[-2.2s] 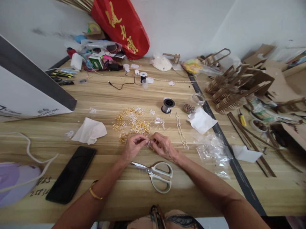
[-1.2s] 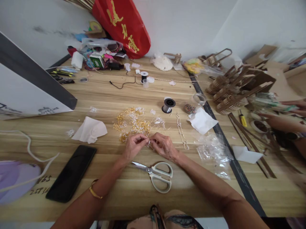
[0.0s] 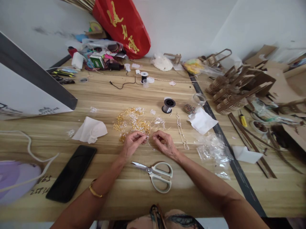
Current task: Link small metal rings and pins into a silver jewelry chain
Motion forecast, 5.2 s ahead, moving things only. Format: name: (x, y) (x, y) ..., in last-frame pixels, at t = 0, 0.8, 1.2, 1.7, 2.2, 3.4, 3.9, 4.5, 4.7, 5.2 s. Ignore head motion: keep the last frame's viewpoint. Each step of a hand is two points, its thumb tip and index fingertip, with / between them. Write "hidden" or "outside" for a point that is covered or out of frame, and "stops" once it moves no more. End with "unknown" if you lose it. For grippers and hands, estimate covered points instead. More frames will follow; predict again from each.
right hand: (154, 138)/(152, 140) (151, 143)/(152, 145) (151, 142)/(152, 144) (152, 140)/(153, 142) (154, 139)/(152, 140) (154, 138)/(153, 140) (155, 139)/(153, 133) (153, 140)/(148, 135) (152, 140)/(148, 140) (154, 139)/(151, 139)

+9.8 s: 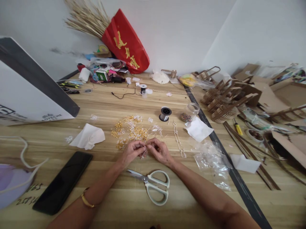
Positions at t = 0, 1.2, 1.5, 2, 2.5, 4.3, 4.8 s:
small silver jewelry chain: (144, 151) (142, 148) (142, 147) (142, 146) (143, 147) (154, 142) (149, 144)
left hand: (148, 149)/(146, 148) (142, 143)/(145, 140) (143, 143)/(145, 138) (141, 141)/(143, 135) (144, 145)/(144, 136) (155, 145)/(162, 138) (153, 140)/(156, 132)
right hand: (148, 147)/(147, 145) (149, 145)/(149, 148) (149, 145)/(149, 149) (148, 148)/(149, 152) (147, 152)/(147, 156) unknown

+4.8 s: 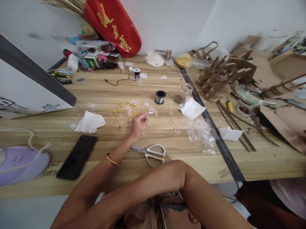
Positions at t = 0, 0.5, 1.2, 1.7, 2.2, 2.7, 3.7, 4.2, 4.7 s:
small silver jewelry chain: (145, 124) (143, 124) (139, 125) (134, 124) (135, 124) (136, 124) (138, 124) stops
white-handled scissors: (150, 153) (150, 153) (148, 154) (155, 141) (149, 136) (145, 135) stops
left hand: (148, 120)/(151, 113) (144, 121)/(143, 114) (136, 121)/(135, 117) (131, 119)/(130, 116) (134, 121)/(133, 118) (136, 122)/(135, 120) (139, 124)/(138, 121) stops

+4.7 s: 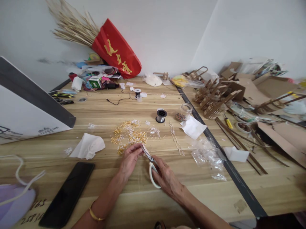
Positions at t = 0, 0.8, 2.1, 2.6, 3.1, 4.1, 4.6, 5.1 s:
left hand: (144, 150)/(143, 145) (142, 148)/(141, 143) (142, 148)/(140, 137) (142, 149)/(142, 138) (143, 150)/(142, 139) (142, 149)/(141, 142) stops

